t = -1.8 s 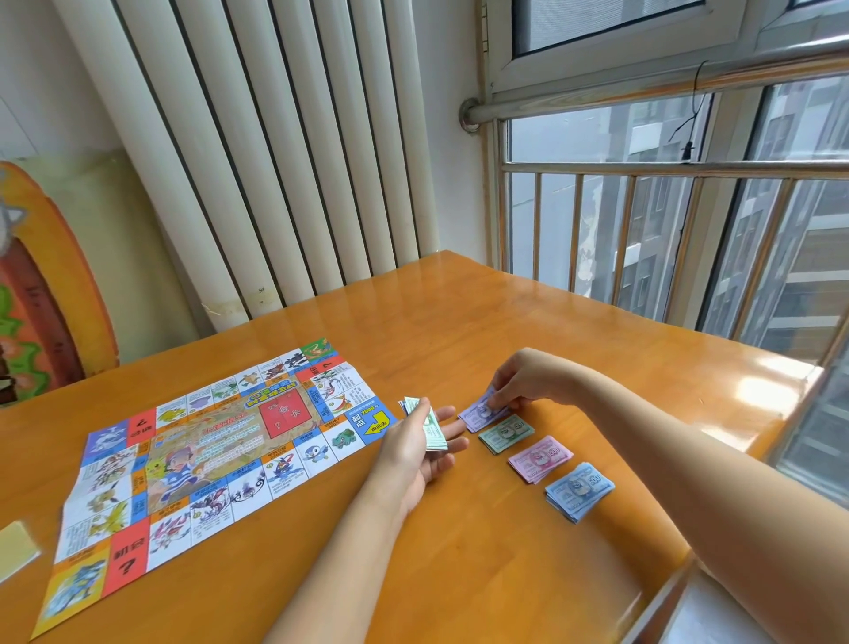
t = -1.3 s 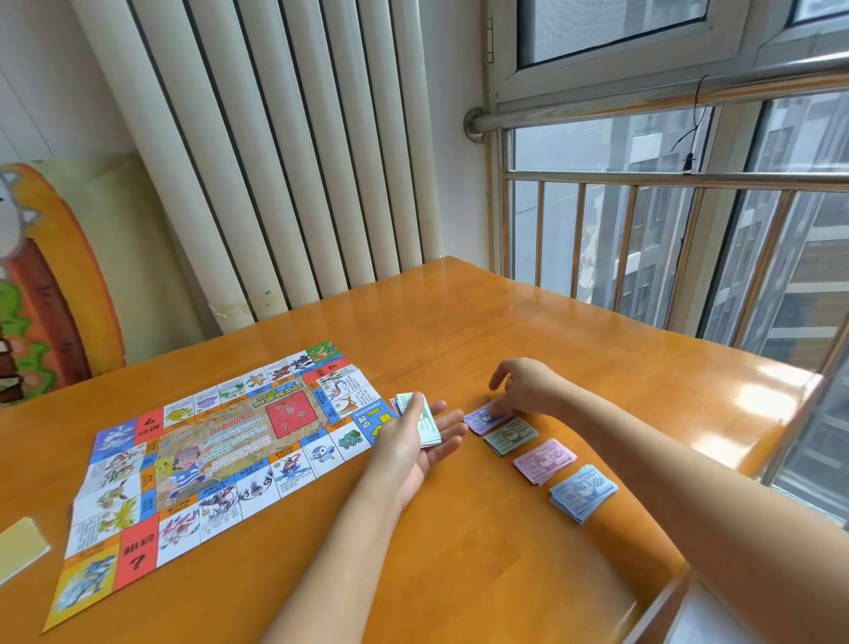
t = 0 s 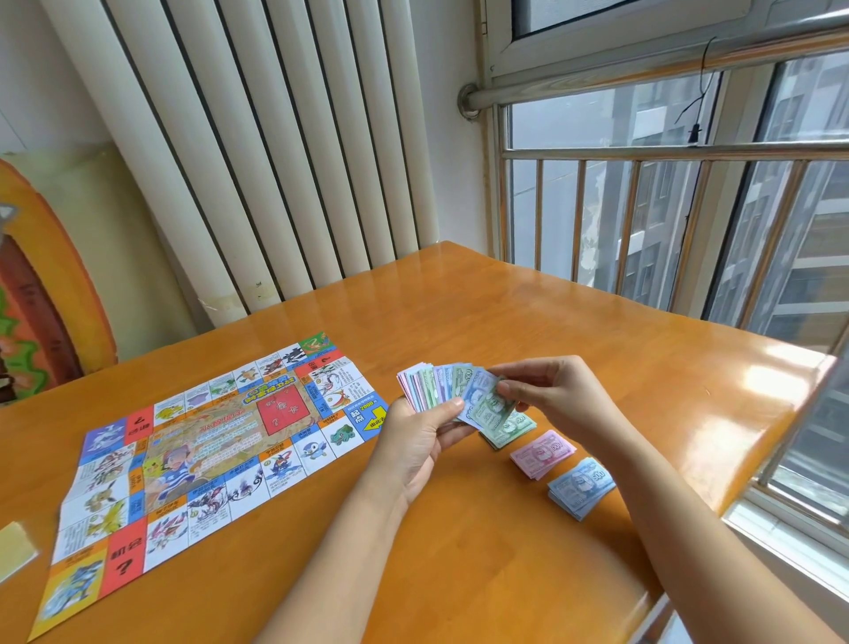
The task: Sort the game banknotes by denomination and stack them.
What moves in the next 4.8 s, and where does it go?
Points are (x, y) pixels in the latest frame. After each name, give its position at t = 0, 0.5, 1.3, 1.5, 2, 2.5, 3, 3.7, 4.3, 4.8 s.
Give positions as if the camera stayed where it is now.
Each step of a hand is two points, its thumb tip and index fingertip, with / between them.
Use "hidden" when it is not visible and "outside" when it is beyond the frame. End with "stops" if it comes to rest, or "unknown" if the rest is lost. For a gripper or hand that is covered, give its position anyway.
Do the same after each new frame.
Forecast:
bunch of mixed game banknotes: (438, 388) (425, 386) (437, 398) (421, 406) (441, 416) (446, 420) (448, 419) stops
pair of green game banknotes: (488, 405) (495, 413) (491, 399) (517, 389) (512, 420) stops
pair of blue game banknotes: hidden (466, 409) (473, 430) (452, 409) (464, 411) (467, 412) stops
left hand: (463, 402)/(467, 386) (454, 412)/(451, 387) (462, 421)/(463, 404) (440, 418)/(443, 417) (457, 429)/(464, 435) (463, 433)/(471, 440) (465, 431)/(478, 437) (470, 428)/(486, 433) stops
right hand: (496, 389)/(485, 372) (498, 393)/(495, 391) (500, 383)/(502, 386) (519, 377)/(527, 388) (511, 401)/(536, 417) (541, 405)/(526, 404) (536, 434)/(508, 406) (534, 435)/(506, 409) (534, 435)/(504, 406) (532, 432)/(517, 415)

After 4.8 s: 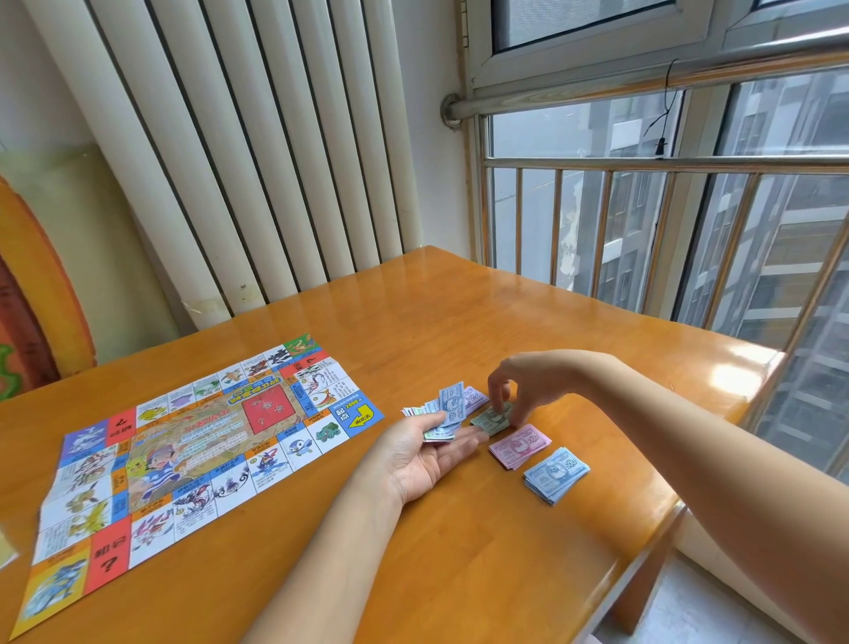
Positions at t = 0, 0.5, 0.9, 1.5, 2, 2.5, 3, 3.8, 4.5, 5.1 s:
bunch of mixed game banknotes: (436, 414) (436, 414) (424, 412) (425, 412) (432, 415) (430, 386) (480, 398) (486, 399) (482, 445) (484, 453)
pair of blue game banknotes: (452, 402) (453, 403) (443, 402) (441, 401) (447, 406) (470, 383) (530, 396) (547, 397) (584, 441) (563, 466)
purple game banknote: hidden hidden hidden hidden hidden hidden hidden (506, 394) (495, 444) (497, 452)
left hand: (450, 421)/(468, 426) (450, 421)/(468, 428) (440, 421)/(454, 428) (437, 420)/(454, 426) (444, 426)/(459, 433) (460, 389)/(462, 386) (504, 411)/(520, 403) (526, 418)/(528, 406) (496, 457)/(511, 462) (498, 466)/(516, 470)
right hand: (511, 426)/(496, 410) (512, 426)/(490, 404) (499, 433)/(476, 409) (486, 440)/(464, 411) (483, 437)/(465, 412) (489, 353)/(490, 371) (527, 390)/(530, 411) (541, 405)/(534, 409) (592, 444)/(595, 442) (568, 476)/(540, 442)

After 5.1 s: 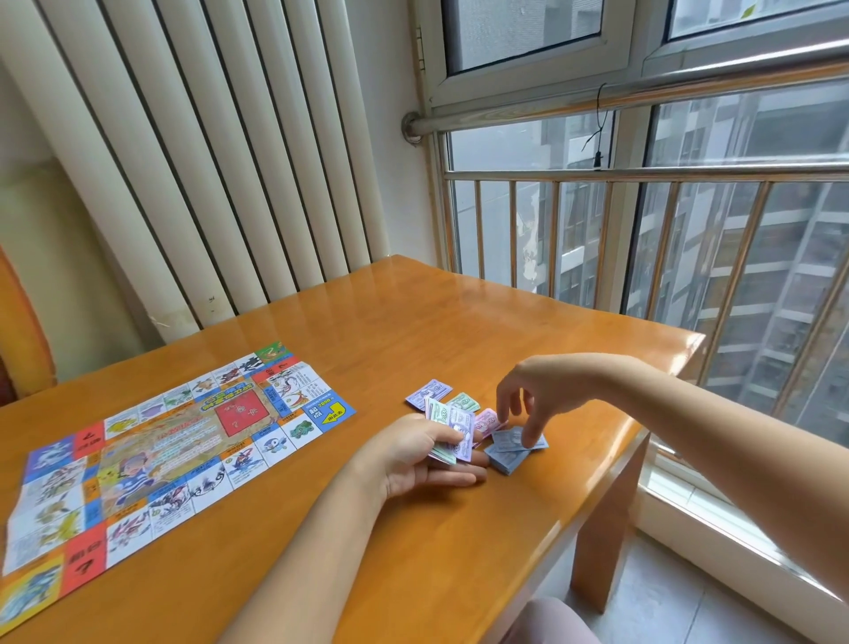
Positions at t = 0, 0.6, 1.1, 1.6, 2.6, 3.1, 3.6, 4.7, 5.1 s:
bunch of mixed game banknotes: (446, 433) (450, 436) (446, 434) (439, 403) (387, 404) (392, 405) (393, 404) (380, 402) (368, 398)
pair of blue game banknotes: (517, 442) (509, 449) (505, 450) (497, 451) stops
purple game banknote: (458, 432) (461, 432) (456, 430) (474, 403) (427, 384) (429, 394) (427, 394) (407, 393) (407, 393)
pair of green game banknotes: hidden hidden hidden hidden (393, 402) (398, 403) (399, 403) (412, 369) (417, 362)
left hand: (459, 444)/(474, 446) (465, 446)/(480, 449) (459, 445)/(477, 449) (477, 407)/(476, 407) (387, 389)/(400, 415) (389, 393)/(401, 418) (391, 392)/(406, 411) (376, 391)/(401, 391) (385, 390)/(394, 384)
right hand: (520, 448)/(497, 422) (520, 463)/(492, 436) (510, 464)/(477, 443) (469, 405)/(475, 418) (421, 372)/(434, 376) (447, 386)/(435, 370) (447, 398)/(422, 385) (414, 370)/(414, 383) (417, 372)/(419, 374)

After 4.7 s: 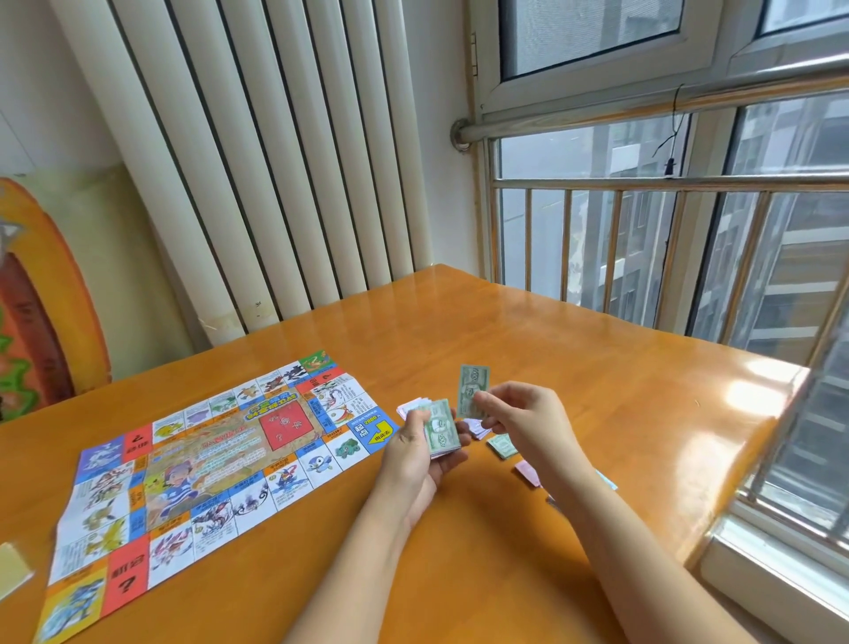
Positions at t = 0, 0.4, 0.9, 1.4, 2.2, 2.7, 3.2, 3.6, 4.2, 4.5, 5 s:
bunch of mixed game banknotes: (435, 426) (421, 420) (415, 418) (410, 420) (429, 419) (444, 437) (457, 438) (458, 443) (456, 450) stops
pair of green game banknotes: (472, 392) (480, 385) (486, 397) (476, 405) (470, 391) (528, 384) (523, 428) (518, 435) (510, 439) stops
purple game banknote: hidden hidden hidden hidden hidden (451, 440) (462, 445) (464, 450) (461, 456) stops
left hand: (430, 413)/(459, 415) (441, 413)/(450, 406) (443, 415)/(447, 410) (439, 411)/(439, 396) (458, 407)/(454, 395) (458, 429)/(472, 427) (467, 434)/(482, 436) (475, 440)/(487, 441) (472, 452)/(488, 456) stops
right hand: (474, 393)/(474, 408) (478, 396)/(481, 398) (476, 413)/(488, 367) (481, 399)/(478, 404) (475, 404)/(481, 410) (544, 389)/(535, 382) (541, 426)/(519, 410) (534, 443)/(511, 421) (520, 452)/(492, 431) (516, 455)/(483, 439) (506, 443)/(483, 425)

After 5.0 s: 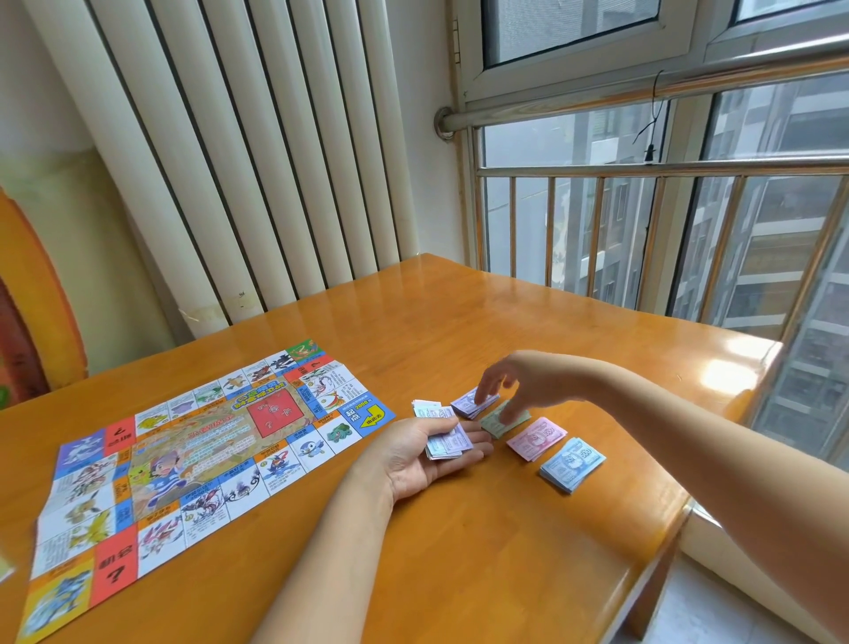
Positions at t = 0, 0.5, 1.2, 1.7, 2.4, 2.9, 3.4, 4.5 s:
bunch of mixed game banknotes: (442, 430) (455, 402) (425, 410) (413, 410) (425, 414) (463, 390) (494, 413) (518, 456)
purple game banknote: (447, 436) (493, 411) (503, 414) (475, 374) (480, 397) stops
blue game banknote: hidden (458, 405) (427, 413) (421, 410) (430, 413) (499, 402) (550, 432) (578, 458)
green game banknote: hidden hidden hidden hidden hidden hidden (515, 422) (531, 458)
left hand: (460, 426)/(481, 435) (503, 414)/(497, 416) (425, 393)/(459, 402) (417, 400)/(442, 402) (428, 411)/(455, 410) (506, 404)/(499, 400) (519, 414)/(532, 416) (536, 454)/(549, 462)
right hand: (498, 421)/(474, 404) (491, 384)/(492, 401) (506, 391)/(506, 400) (486, 361)/(500, 376) (491, 376)/(507, 390) (504, 381)/(503, 386) (548, 406)/(549, 410) (579, 430)/(609, 458)

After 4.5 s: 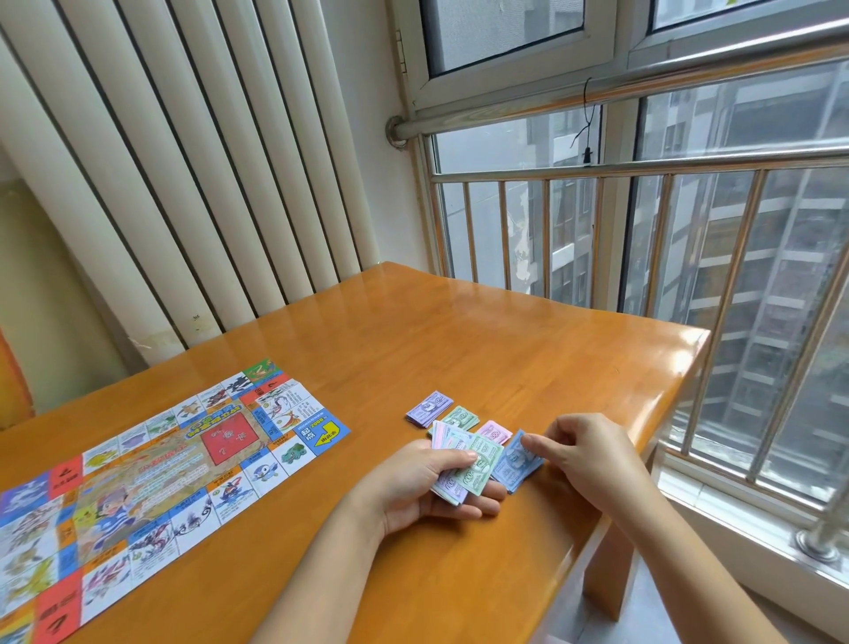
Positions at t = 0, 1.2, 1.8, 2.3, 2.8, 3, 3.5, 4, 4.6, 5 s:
bunch of mixed game banknotes: (462, 462) (398, 423) (387, 437) (390, 437) (371, 407) (371, 405) (362, 386) (361, 417) (369, 423) (371, 420)
green game banknote: (475, 463) (460, 398) (454, 396) (453, 420) stops
purple game banknote: hidden (403, 423) (393, 436) (396, 436) (393, 406) (401, 395) (395, 361) (421, 373) (427, 403) (429, 407)
left hand: (477, 459)/(492, 465) (403, 414)/(428, 410) (395, 433)/(424, 437) (398, 431)/(425, 434) (399, 402)/(402, 401) (404, 396)/(403, 392) (387, 381)/(387, 371) (376, 414)/(383, 405) (385, 421)/(390, 413) (386, 420)/(388, 412)
right hand: (519, 432)/(545, 457) (461, 408)/(466, 410) (452, 377)/(464, 384) (449, 393)/(470, 407) (406, 404)/(424, 417) (401, 400)/(416, 405) (401, 362)/(409, 371) (419, 363)/(414, 365) (420, 393)/(424, 387) (437, 386)/(438, 380)

